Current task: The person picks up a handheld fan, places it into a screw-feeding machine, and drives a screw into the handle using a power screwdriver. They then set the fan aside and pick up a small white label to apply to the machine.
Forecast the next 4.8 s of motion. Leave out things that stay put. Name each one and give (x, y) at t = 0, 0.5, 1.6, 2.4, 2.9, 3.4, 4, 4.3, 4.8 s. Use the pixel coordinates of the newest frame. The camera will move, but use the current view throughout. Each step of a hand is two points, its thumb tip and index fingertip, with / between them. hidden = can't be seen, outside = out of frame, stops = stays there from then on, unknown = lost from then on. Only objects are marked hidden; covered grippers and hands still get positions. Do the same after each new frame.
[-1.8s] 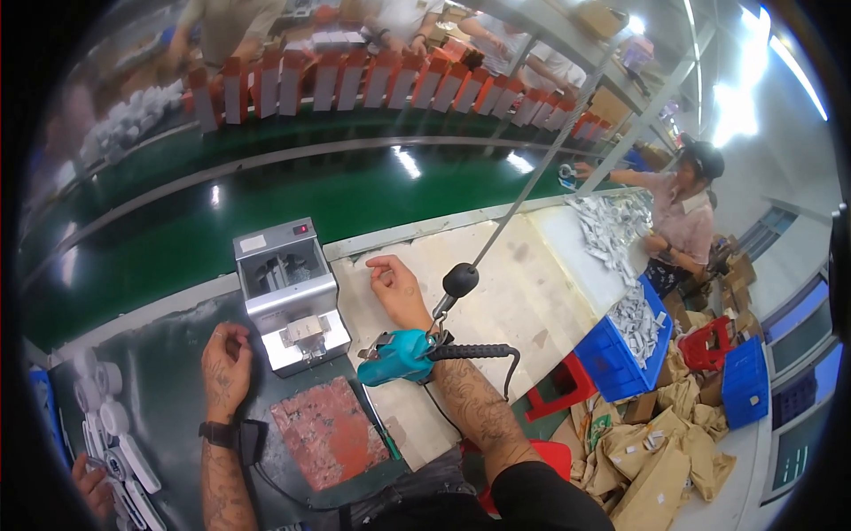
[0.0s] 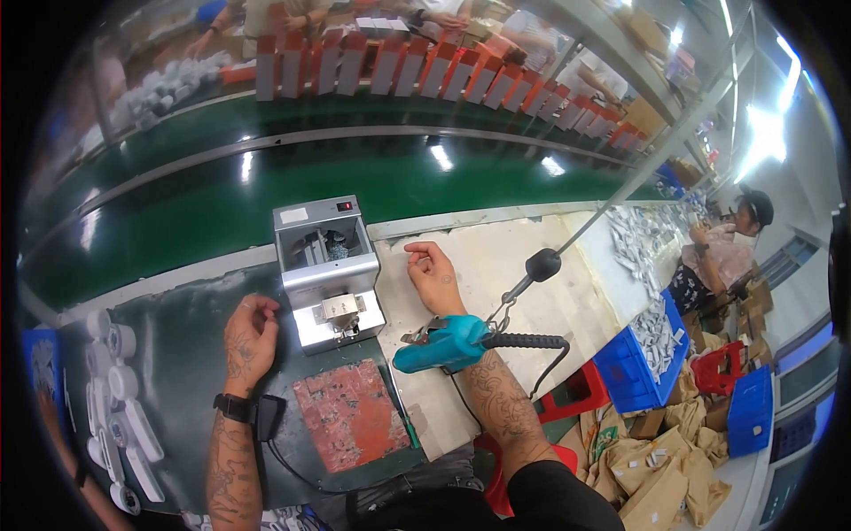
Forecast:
left hand: (268, 319)/(271, 309) (268, 321)/(270, 309) (269, 322)/(272, 309) (270, 321)/(273, 309) (272, 322)/(274, 310) (273, 319)/(274, 309) (282, 315)/(282, 303) (286, 315)/(287, 304) (280, 319)/(282, 305)
right hand: (409, 267)/(406, 249) (410, 267)/(407, 248) (411, 268)/(408, 248) (411, 268)/(408, 249) (411, 268)/(408, 249) (413, 269)/(409, 250) (423, 258)/(421, 246) (430, 257)/(427, 243) (423, 261)/(419, 247)

